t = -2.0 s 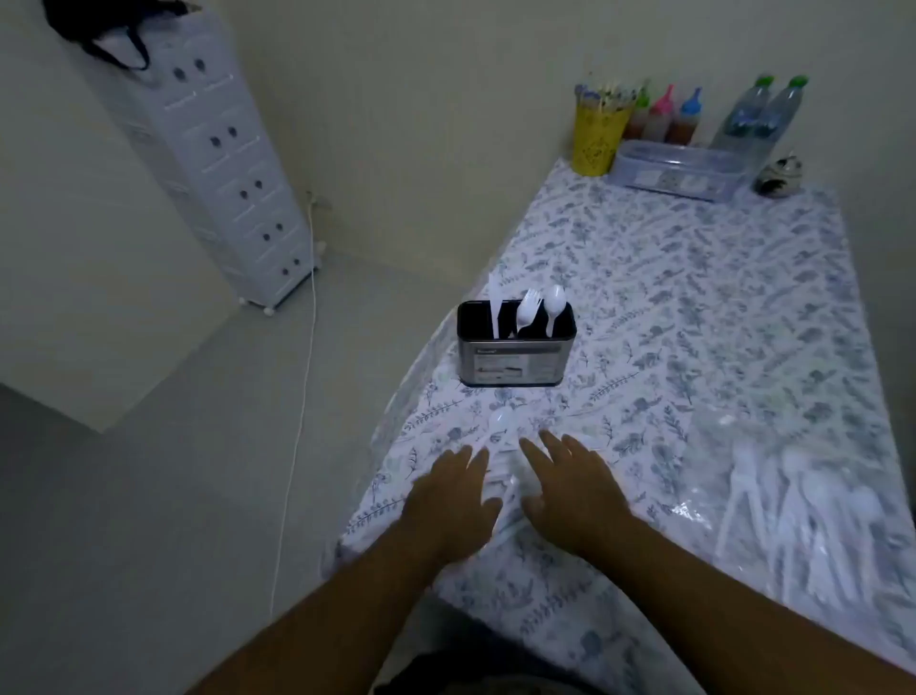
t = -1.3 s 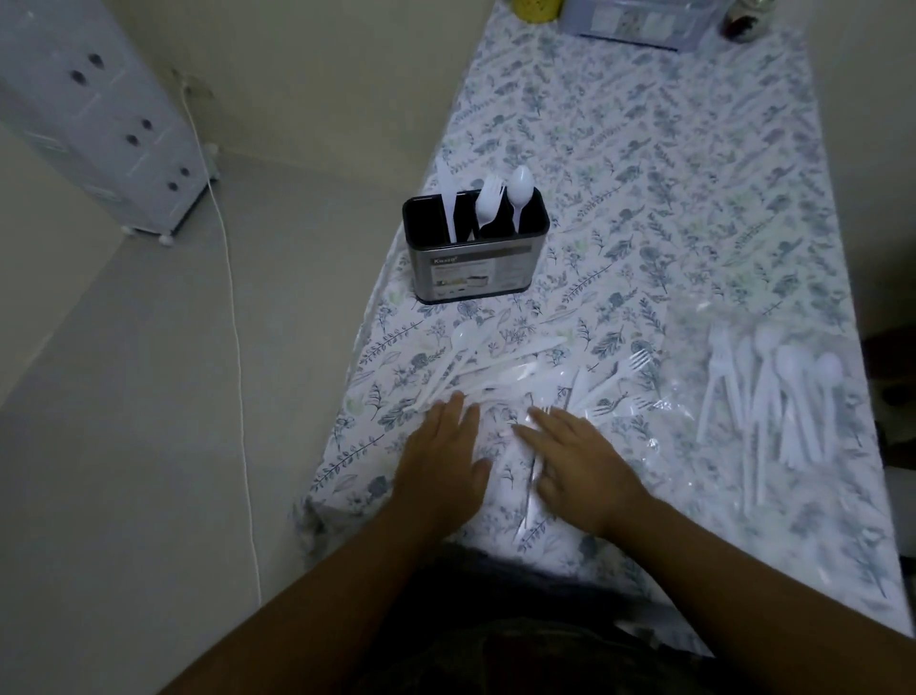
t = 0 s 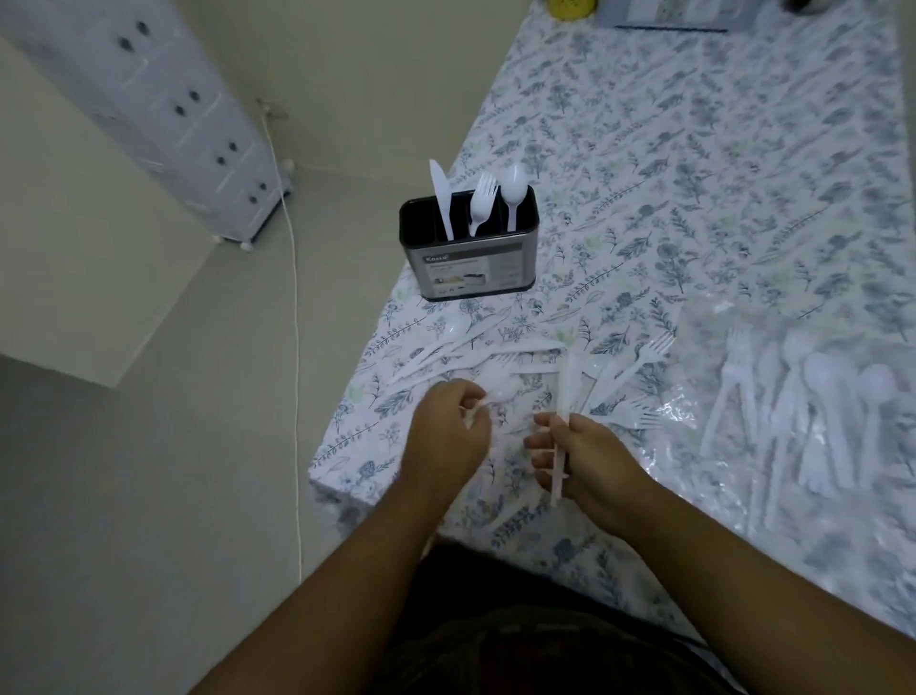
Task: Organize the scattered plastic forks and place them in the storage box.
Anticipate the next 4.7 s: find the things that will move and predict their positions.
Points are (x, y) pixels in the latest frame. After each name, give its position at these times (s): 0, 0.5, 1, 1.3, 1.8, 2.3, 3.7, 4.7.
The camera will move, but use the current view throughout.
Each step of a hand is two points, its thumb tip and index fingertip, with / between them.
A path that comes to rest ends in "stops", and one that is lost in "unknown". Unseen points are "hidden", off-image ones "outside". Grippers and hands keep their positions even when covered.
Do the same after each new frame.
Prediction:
bunch of white plastic knives: (563, 423) (555, 434) (566, 459) (575, 446) (645, 487) (648, 483) (611, 450) (570, 437)
white plastic knife: (508, 351) (508, 351) (508, 351) (508, 351) (508, 351) (508, 351) (487, 323) hidden
left hand: (483, 409)/(483, 396) (463, 400)/(455, 401) (464, 401)/(463, 398) (495, 409)/(491, 415) (563, 478)/(540, 462) (517, 446)/(502, 439) (523, 347)/(521, 349) (468, 367)/(466, 369)
right hand: (551, 419)/(533, 425) (540, 425)/(526, 415) (553, 444)/(541, 434) (558, 421)/(551, 429) (648, 439)/(636, 449) (639, 451)/(629, 443) (594, 427)/(584, 422) (551, 407)/(551, 408)

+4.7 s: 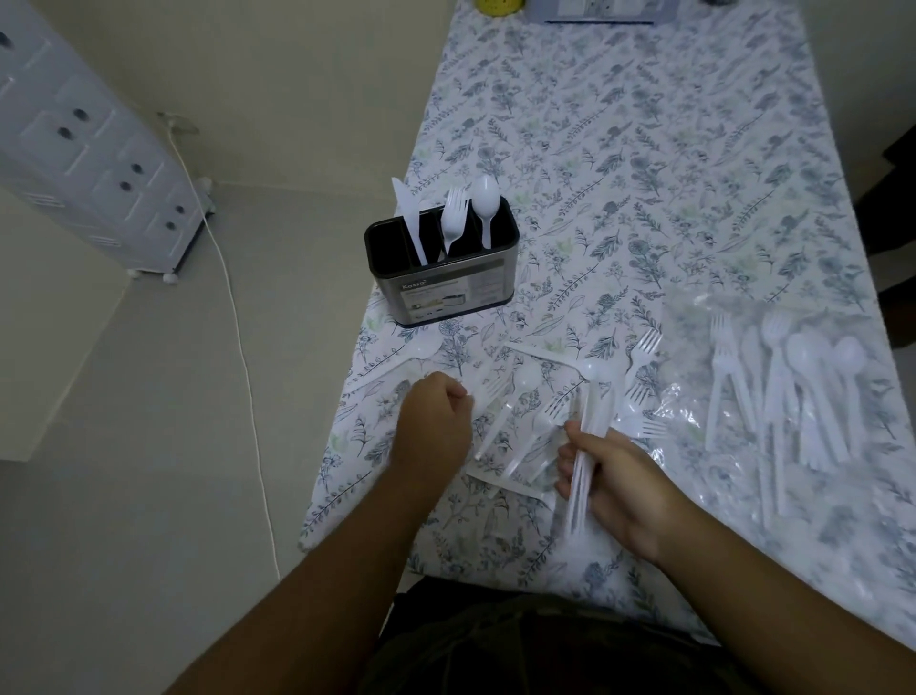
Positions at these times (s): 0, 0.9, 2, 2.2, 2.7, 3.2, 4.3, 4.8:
white plastic spoon: (398, 358) (398, 358) (398, 358) (398, 358) (495, 386) (471, 376) stops
bunch of white plastic knives: (587, 459) (624, 475) (680, 509) (673, 517) (635, 479) (605, 449) (424, 192) (423, 228)
left hand: (464, 396)/(463, 399) (455, 409)/(450, 409) (477, 440)/(434, 395) (433, 405)/(390, 367) (529, 426)/(502, 388) (606, 438)/(604, 406) (406, 200)/(423, 186) (398, 242)/(416, 237)
right hand: (562, 429)/(561, 430) (609, 452)/(608, 447) (663, 505)/(654, 480) (659, 509)/(647, 482) (642, 454)/(610, 453) (616, 433)/(581, 422) (418, 203)/(413, 182) (422, 245)/(417, 251)

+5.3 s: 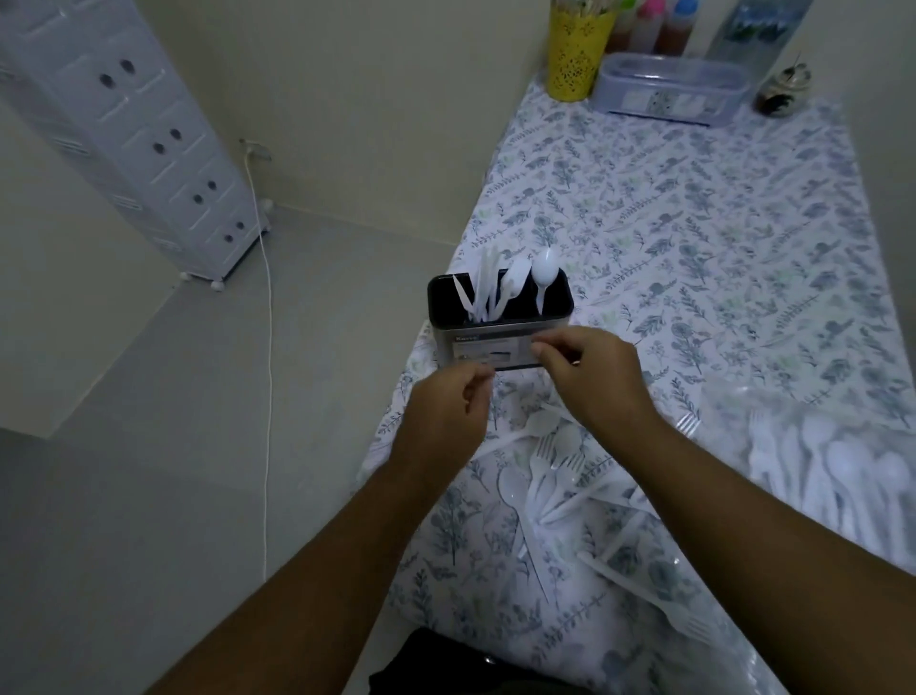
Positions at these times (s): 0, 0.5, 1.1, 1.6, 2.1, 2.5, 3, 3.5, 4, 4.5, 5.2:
white plastic fork: (535, 480) (535, 480) (609, 478) (661, 557) (660, 568) (713, 572) (704, 566) (661, 546) (566, 412) (576, 398) (744, 558)
white plastic fork: (555, 490) (555, 490) (567, 478) (576, 468) (680, 542) (720, 575) (712, 570) (669, 549) (570, 413) (579, 399) (751, 560)
white plastic knife: (582, 497) (582, 497) (582, 497) (582, 497) (582, 497) (582, 497) (607, 476) (580, 467) (468, 285) (472, 278) hidden
left hand: (485, 380)/(489, 368) (487, 454)/(473, 446) (614, 474)/(600, 477) (577, 472)/(558, 471) (690, 503)/(677, 517) (623, 509)/(622, 486) (592, 490)/(599, 481) (588, 476)/(584, 457) (473, 306)/(477, 313) (473, 302)/(467, 279) (623, 499)/(617, 510)
right hand: (539, 346)/(534, 338) (610, 488)/(598, 496) (618, 484)/(605, 479) (653, 529)/(629, 521) (654, 528)/(629, 499) (706, 556)/(681, 545) (694, 549)/(673, 542) (649, 522)/(629, 518) (555, 386)/(539, 384) (568, 366)/(554, 367) (731, 531)/(725, 527)

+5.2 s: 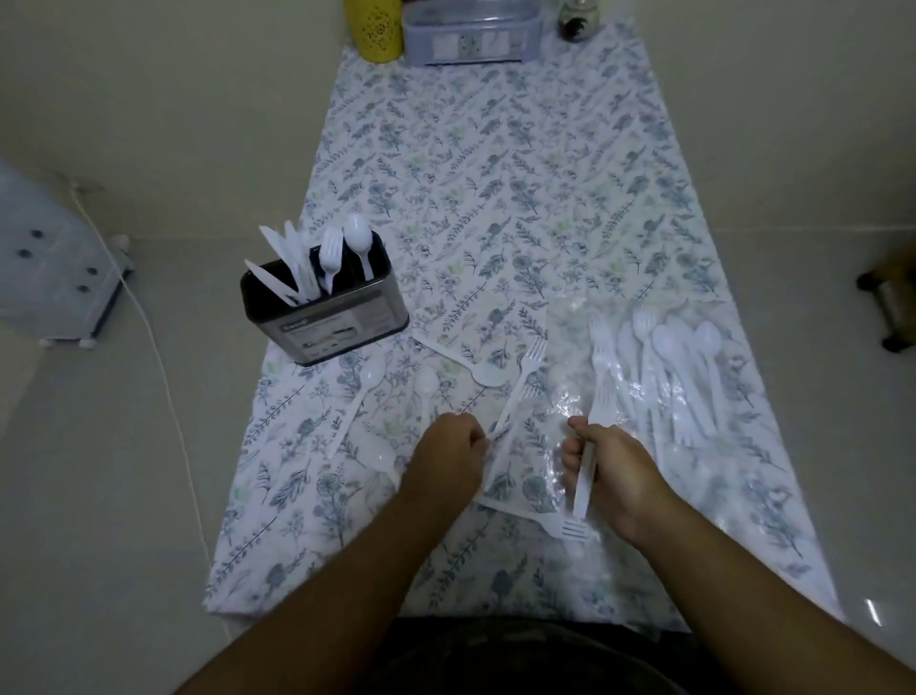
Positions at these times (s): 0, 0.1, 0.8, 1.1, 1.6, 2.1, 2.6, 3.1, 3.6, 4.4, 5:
white plastic fork: (520, 384) (520, 384) (520, 384) (520, 384) (525, 381) (553, 423) (575, 461) (614, 450) (527, 455) (394, 339) (332, 252)
white plastic fork: (537, 517) (537, 517) (537, 517) (537, 517) (537, 517) (537, 517) (537, 517) (503, 450) (514, 451) (383, 339) (314, 247)
white plastic fork: (494, 434) (504, 439) (579, 474) (564, 472) (581, 473) (557, 465) (576, 457) (614, 447) (529, 451) (405, 338) (345, 256)
white plastic fork: (507, 437) (507, 437) (519, 422) (561, 474) (593, 475) (566, 466) (575, 461) (614, 451) (526, 456) (390, 339) (324, 250)
white plastic fork: (591, 451) (580, 458) (587, 477) (575, 476) (593, 475) (566, 466) (575, 461) (614, 451) (526, 456) (389, 339) (323, 250)
white plastic fork: (591, 451) (580, 458) (587, 477) (575, 476) (593, 475) (566, 466) (575, 461) (614, 451) (526, 456) (389, 339) (323, 250)
left hand: (483, 434)/(480, 445) (499, 443)/(495, 451) (510, 445)/(508, 439) (556, 455)/(562, 448) (515, 417)/(508, 407) (543, 472)/(542, 446) (480, 470)/(493, 449) (490, 463)/(494, 443) (510, 450)/(515, 422) (379, 344)/(384, 323) (305, 256)/(314, 243)
right hand: (574, 432)/(570, 430) (561, 429)/(560, 429) (579, 469)/(557, 458) (565, 435)/(551, 442) (570, 451)/(564, 459) (554, 430)/(536, 437) (552, 427)/(550, 430) (608, 435)/(586, 428) (528, 444)/(505, 468) (392, 339)/(377, 353) (332, 254)/(331, 268)

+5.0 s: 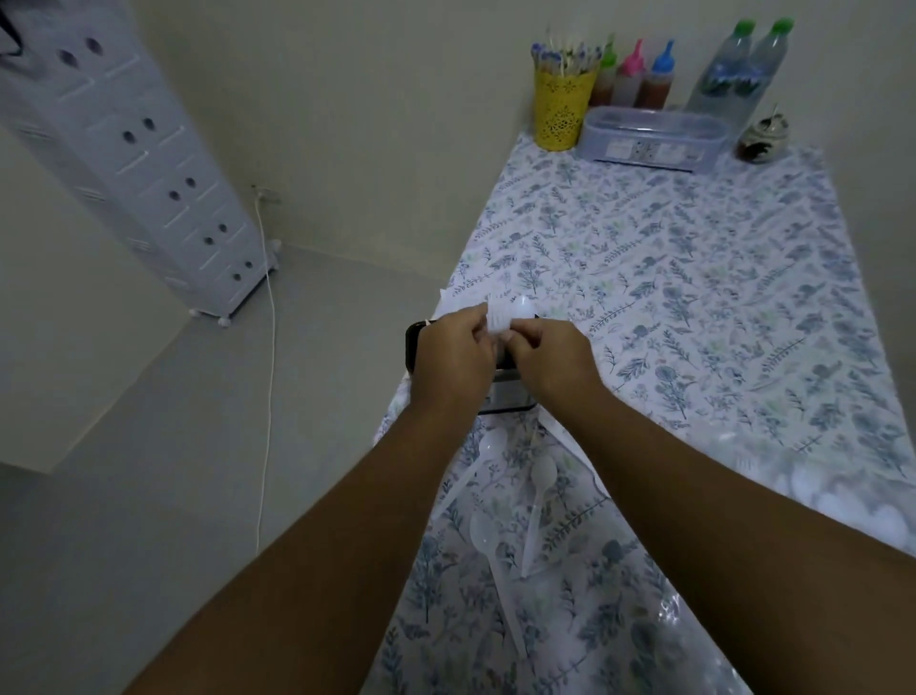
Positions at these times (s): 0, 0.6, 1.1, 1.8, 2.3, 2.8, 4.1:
white plastic spoon: (472, 470) (474, 468) (568, 572) (611, 608) (658, 612) (706, 656) (664, 580)
white plastic spoon: (497, 570) (497, 570) (497, 570) (613, 612) (666, 619) (717, 665) (670, 582)
white plastic spoon: (537, 509) (537, 509) (537, 509) (540, 497) (665, 619) (712, 661) (667, 581)
left hand: (484, 330)/(493, 318) (452, 499)/(442, 496) (482, 525)/(468, 512) (542, 523)/(530, 513) (660, 632)/(665, 633) (654, 622)/(646, 603) (588, 500)/(599, 480)
right hand: (506, 332)/(498, 343) (554, 511)/(545, 517) (560, 558)/(544, 551) (594, 573)/(588, 579) (649, 577)/(634, 572) (694, 623)/(679, 617) (662, 561)/(645, 544)

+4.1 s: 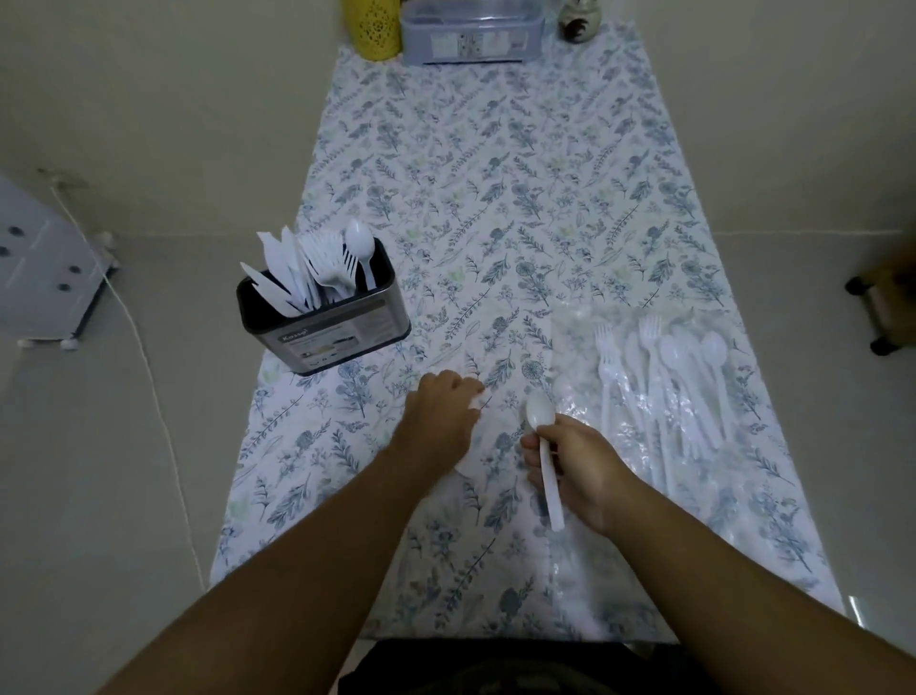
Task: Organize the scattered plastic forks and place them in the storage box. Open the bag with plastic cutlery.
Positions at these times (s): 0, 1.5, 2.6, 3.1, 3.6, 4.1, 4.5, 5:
clear bag of plastic cutlery: (655, 416) (655, 416) (655, 416) (655, 416) (647, 379) (641, 394) (641, 392) (634, 390)
white plastic spoon: (547, 451) (428, 420) hidden hidden hidden hidden hidden hidden
white plastic spoon: (547, 451) (435, 420) hidden hidden hidden hidden hidden hidden
white plastic spoon: (547, 451) (428, 420) hidden hidden hidden hidden hidden hidden
left hand: (472, 406)/(479, 384) (408, 406)/(420, 401) (388, 259)/(399, 252) (577, 567)/(631, 568) (521, 539)/(545, 495) (535, 547)/(554, 502) (537, 546)/(552, 488) (548, 528)/(561, 468)
right hand: (540, 436)/(523, 427) (425, 403)/(421, 375) (425, 264)/(422, 258) (671, 527)/(661, 527) (585, 505)/(597, 496) (575, 495)/(586, 510) (598, 459)/(605, 480) (658, 428)/(652, 431)

